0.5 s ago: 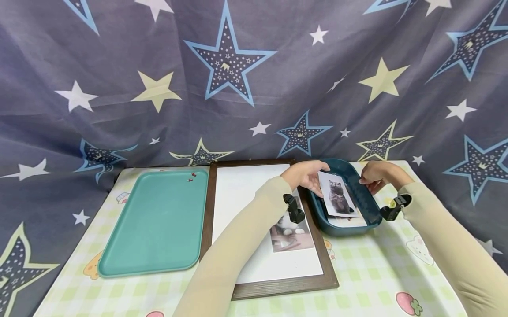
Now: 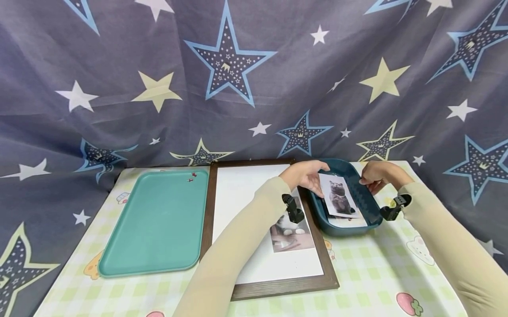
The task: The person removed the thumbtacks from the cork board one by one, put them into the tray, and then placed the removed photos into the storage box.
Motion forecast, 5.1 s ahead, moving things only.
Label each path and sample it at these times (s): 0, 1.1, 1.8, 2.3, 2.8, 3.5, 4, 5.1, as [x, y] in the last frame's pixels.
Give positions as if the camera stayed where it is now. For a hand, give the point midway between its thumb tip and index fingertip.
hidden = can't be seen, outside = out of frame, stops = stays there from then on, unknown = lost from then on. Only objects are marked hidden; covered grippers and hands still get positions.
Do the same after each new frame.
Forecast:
left hand: [317, 173] [318, 176] [304, 175] [280, 186] [275, 198] stops
right hand: [353, 182] [353, 183] [354, 184] [333, 160] [283, 198] [275, 220] [275, 225] [275, 226]

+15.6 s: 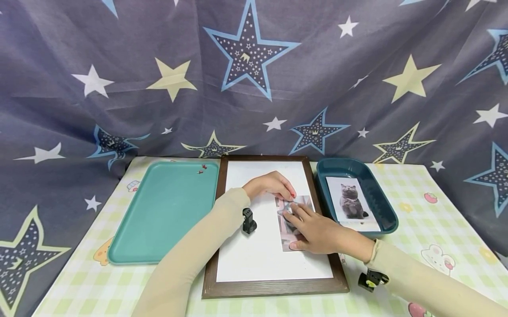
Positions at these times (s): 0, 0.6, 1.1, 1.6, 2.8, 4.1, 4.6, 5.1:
red thumbtack: [292, 196] [292, 196] [292, 195] [292, 194] [291, 193] [274, 175] hidden hidden
left hand: [287, 198] [287, 197] [287, 194] [287, 193] [287, 191] [270, 170] [236, 157] [205, 163]

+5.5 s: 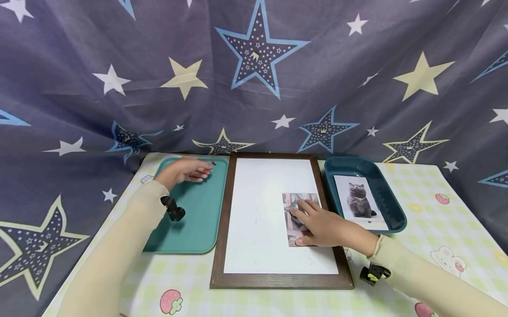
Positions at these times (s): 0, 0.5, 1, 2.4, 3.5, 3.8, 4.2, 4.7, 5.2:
left hand: [207, 168] [204, 172] [203, 174] [195, 169] [201, 172] [200, 173] [198, 170] [208, 163] [242, 174]

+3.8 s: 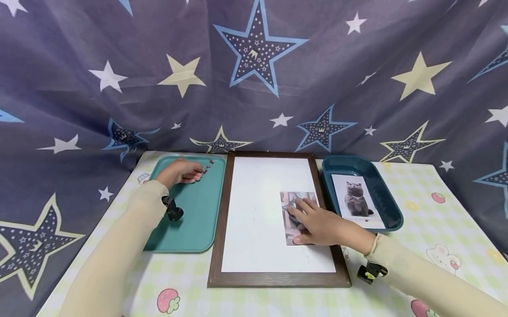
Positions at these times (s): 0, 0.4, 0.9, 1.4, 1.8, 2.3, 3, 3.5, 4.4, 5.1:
left hand: [197, 172] [195, 169] [205, 162] [240, 173] [258, 180] [270, 184] [272, 187] [272, 188] [277, 197] [279, 201]

